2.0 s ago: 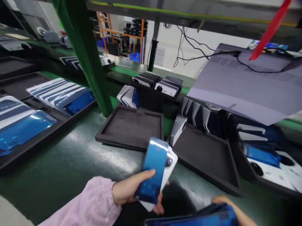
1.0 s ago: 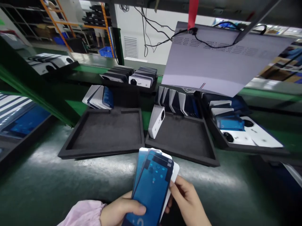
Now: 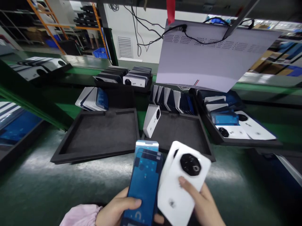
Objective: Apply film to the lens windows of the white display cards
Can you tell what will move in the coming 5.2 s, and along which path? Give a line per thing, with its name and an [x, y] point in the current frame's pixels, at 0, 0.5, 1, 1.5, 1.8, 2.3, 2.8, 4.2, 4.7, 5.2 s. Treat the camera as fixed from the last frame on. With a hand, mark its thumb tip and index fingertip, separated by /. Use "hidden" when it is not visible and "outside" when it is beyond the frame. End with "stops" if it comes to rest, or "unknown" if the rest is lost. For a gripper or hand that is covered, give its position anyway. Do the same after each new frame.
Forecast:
stack of phone display cards: [144, 185] [147, 181] [146, 182] [147, 181] [145, 180] [145, 185] [139, 181] [137, 175] stops
small bunch of phone display cards: hidden hidden hidden hidden hidden hidden [209, 173] [184, 184] [179, 185] [167, 180]
left hand: [143, 198]/[153, 190] [140, 183]/[150, 179] [145, 187]/[148, 182] [147, 190]/[150, 182] [145, 189]/[148, 180] [140, 196]/[146, 181] [140, 187]/[146, 175] [139, 180]/[139, 176] [139, 180]/[140, 175] [134, 176]/[142, 177]
right hand: [181, 177]/[178, 176] [149, 191]/[154, 186] [156, 182]/[162, 188] [158, 183]/[160, 188] [160, 179]/[160, 186] [162, 177]/[160, 183] [199, 169]/[200, 169] [181, 171]/[180, 172] [179, 171]/[175, 170] [170, 176]/[173, 168]

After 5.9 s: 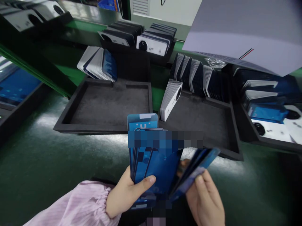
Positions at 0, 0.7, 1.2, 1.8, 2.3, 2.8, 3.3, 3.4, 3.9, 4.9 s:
stack of phone display cards: [151, 163] [147, 163] [141, 154] [148, 159] [145, 155] [146, 157] [143, 153] [144, 153] [147, 157] [154, 181]
small bunch of phone display cards: [194, 173] [230, 182] [173, 171] [183, 179] [206, 164] [221, 182] [192, 162] [218, 176] [170, 173] [218, 183]
left hand: [153, 172]/[149, 165] [146, 161]/[145, 158] [141, 157]/[144, 155] [150, 169]/[148, 161] [145, 159]/[150, 155] [146, 167]/[146, 160] [141, 161]/[146, 160] [142, 162]/[145, 160] [145, 166]/[150, 162] [133, 149]/[144, 143]
right hand: [195, 172]/[191, 166] [220, 163]/[214, 163] [181, 168]/[180, 164] [186, 172]/[183, 160] [210, 165]/[206, 157] [216, 178]/[204, 165] [198, 166]/[195, 159] [213, 164]/[209, 159] [175, 174]/[173, 162] [207, 179]/[200, 171]

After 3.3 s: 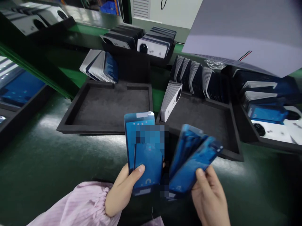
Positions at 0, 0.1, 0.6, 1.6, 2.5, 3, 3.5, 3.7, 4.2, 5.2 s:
stack of phone display cards: [144, 154] [145, 154] [148, 157] [155, 180] [185, 198] [164, 183] [149, 171] [155, 176] [165, 168] [167, 157]
small bunch of phone display cards: [193, 162] [218, 176] [170, 173] [218, 182] hidden hidden hidden hidden hidden hidden
left hand: [142, 161]/[147, 161] [143, 162]/[146, 160] [146, 166]/[151, 162] [134, 149]/[144, 143] [169, 196]/[178, 181] unknown
right hand: [198, 167]/[195, 160] [213, 164]/[209, 159] [175, 174]/[173, 162] [207, 179]/[201, 171] [178, 194]/[189, 173] unknown

